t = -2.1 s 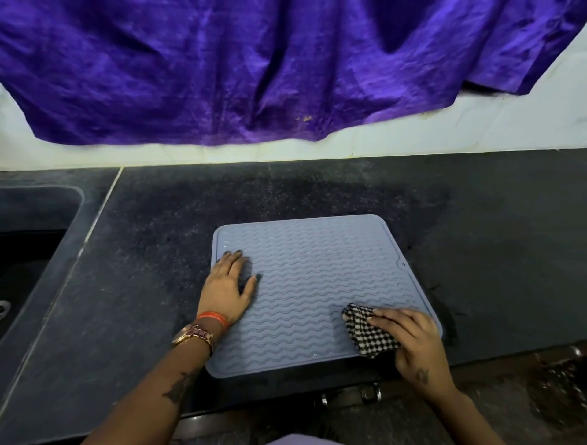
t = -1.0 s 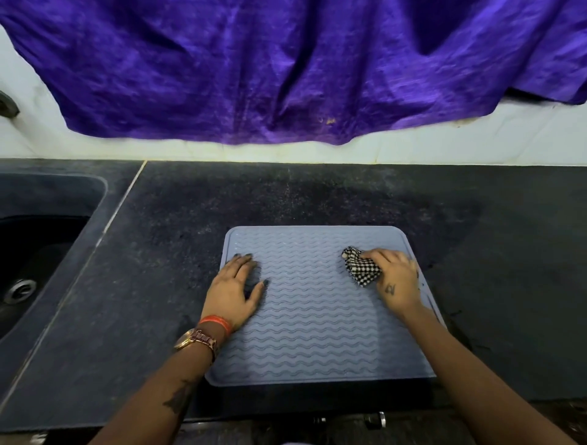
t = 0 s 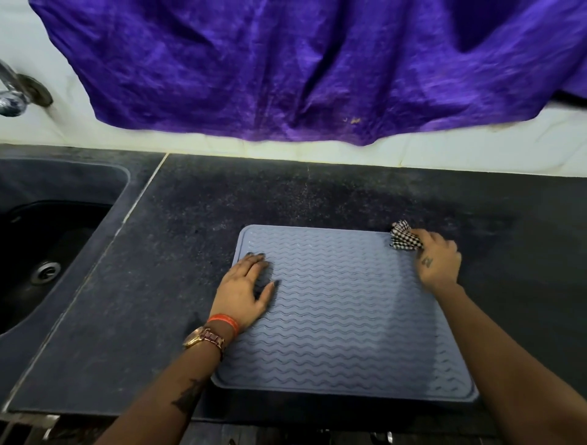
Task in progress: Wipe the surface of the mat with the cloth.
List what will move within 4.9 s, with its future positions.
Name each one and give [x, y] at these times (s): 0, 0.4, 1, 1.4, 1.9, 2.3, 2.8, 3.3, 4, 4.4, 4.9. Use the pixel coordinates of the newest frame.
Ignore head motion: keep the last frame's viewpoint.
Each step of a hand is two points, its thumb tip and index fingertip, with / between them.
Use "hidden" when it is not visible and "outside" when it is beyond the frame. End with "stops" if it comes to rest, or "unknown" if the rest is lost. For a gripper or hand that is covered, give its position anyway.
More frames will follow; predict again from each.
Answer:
black-and-white checkered cloth: [405, 237] [418, 253] [437, 327] [420, 346] [440, 284] [426, 236] [421, 234] [334, 226] [229, 234] [439, 253] [390, 255]
left hand: [275, 280]/[266, 261] [274, 281]/[265, 262] [274, 281]/[266, 261] [271, 283]/[266, 261] [233, 277]/[224, 257] [239, 279]/[228, 266] [227, 276]/[230, 266] [225, 280]/[231, 265] stops
right hand: [422, 252]/[414, 232] [436, 274]/[429, 250] [448, 363]/[455, 329] [431, 381]/[437, 353] [444, 283]/[449, 275] [419, 239]/[446, 241] [412, 247]/[437, 248] [325, 236]/[346, 230] [227, 241]/[241, 228] [425, 265]/[449, 260] [373, 266]/[394, 253]

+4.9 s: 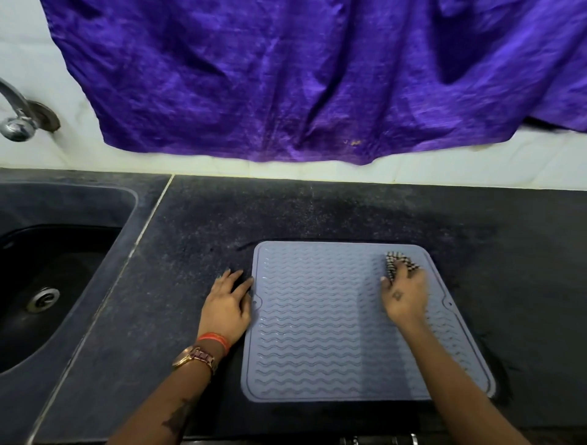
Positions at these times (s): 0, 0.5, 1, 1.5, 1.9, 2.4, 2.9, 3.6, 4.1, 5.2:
black-and-white checkered cloth: [399, 264] [284, 262] [317, 277] [458, 303] [357, 297] [265, 300] [414, 308] [374, 319] [265, 321] [388, 351]
right hand: [384, 275]/[402, 263] [265, 284]/[275, 255] [316, 279]/[319, 262] [446, 327]/[458, 310] [343, 315]/[355, 292] [244, 325]/[251, 297] [410, 317]/[420, 290] [362, 339]/[370, 307] [253, 350]/[253, 313] [380, 383]/[380, 347]

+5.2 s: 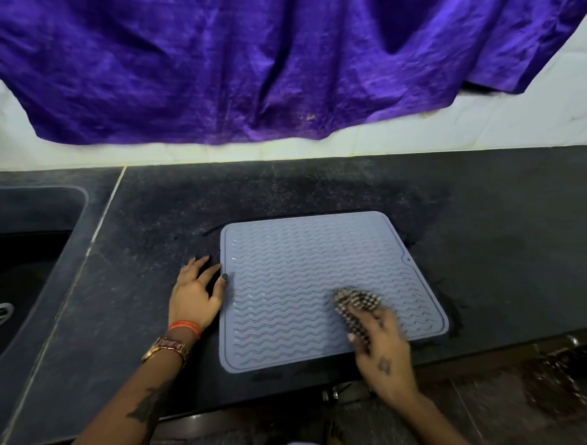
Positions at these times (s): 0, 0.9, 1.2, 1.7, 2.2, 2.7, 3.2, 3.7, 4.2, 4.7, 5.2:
black-and-white checkered cloth: [355, 307] [285, 283] [270, 233] [236, 228] [236, 301] [252, 372] [273, 218] [287, 270] [320, 358] [323, 213] [346, 272]
left hand: [222, 278]/[217, 269] [214, 274]/[215, 269] [218, 273]/[218, 269] [212, 268]/[213, 259] [210, 268]/[211, 258] [223, 275]/[216, 256] [225, 275]/[220, 259] stops
right hand: [350, 336]/[348, 305] [297, 278]/[279, 280] [264, 230]/[263, 229] [253, 233]/[237, 215] [260, 305]/[230, 286] [277, 371]/[245, 362] [292, 223]/[272, 207] [312, 272]/[285, 260] [345, 359]/[317, 355] [342, 219]/[325, 207] [372, 281]/[345, 267]

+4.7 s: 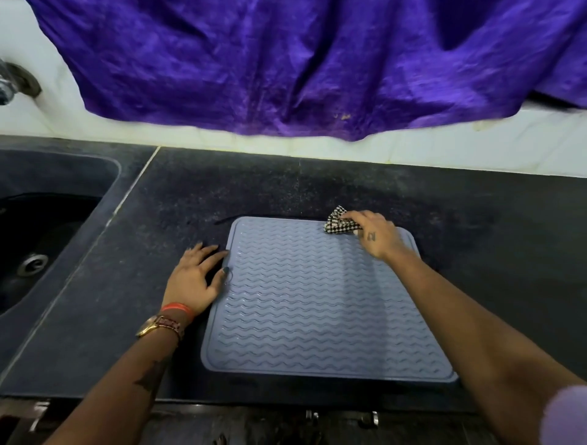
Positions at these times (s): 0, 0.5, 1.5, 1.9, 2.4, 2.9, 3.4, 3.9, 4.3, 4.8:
black-and-white checkered cloth: [340, 221] [352, 289] [374, 222] [376, 234] [386, 279] [401, 339] [327, 355] [217, 359] [258, 324] [243, 329]
right hand: [359, 231]/[343, 214] [379, 304]/[351, 283] [390, 231]/[378, 219] [394, 246]/[379, 232] [410, 297]/[389, 276] [425, 365]/[405, 332] [344, 375]/[326, 346] [238, 369]/[221, 343] [260, 317]/[249, 303] [238, 342]/[236, 301]

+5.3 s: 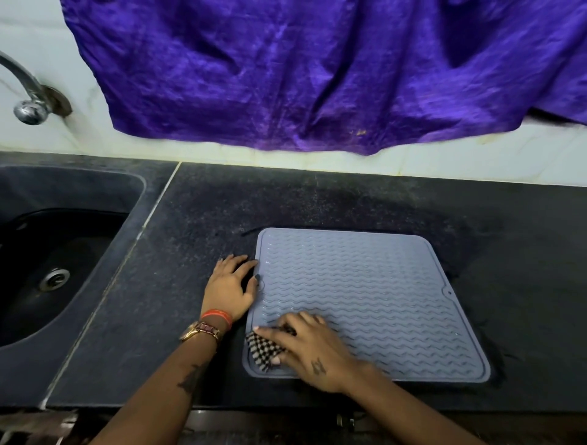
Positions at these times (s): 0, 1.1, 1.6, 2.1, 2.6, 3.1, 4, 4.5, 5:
black-and-white checkered cloth: [265, 348] [271, 261] [271, 238] [286, 231] [315, 235] [317, 253] [318, 276] [323, 294] [321, 312]
right hand: [273, 354]/[257, 322] [287, 256]/[266, 240] [294, 249]/[264, 225] [307, 235]/[281, 216] [336, 240]/[316, 221] [341, 265]/[319, 240] [340, 284]/[319, 262] [350, 305]/[327, 284] [348, 321]/[322, 297]

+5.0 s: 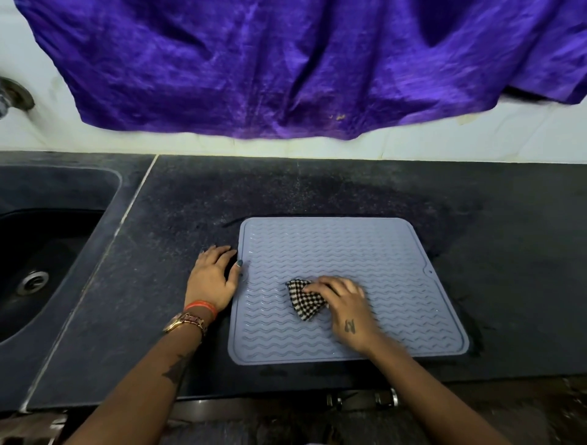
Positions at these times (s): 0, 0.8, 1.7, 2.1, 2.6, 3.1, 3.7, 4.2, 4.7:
black-and-white checkered cloth: [305, 298] [307, 331] [357, 342] [357, 324] [354, 287] [353, 271] [350, 244] [360, 231] [365, 226]
right hand: [332, 305]/[306, 283] [334, 346]/[299, 318] [387, 350]/[354, 328] [380, 332]/[356, 313] [375, 295]/[354, 276] [377, 275]/[354, 258] [368, 253]/[349, 235] [378, 234]/[361, 219] [388, 232]/[368, 212]

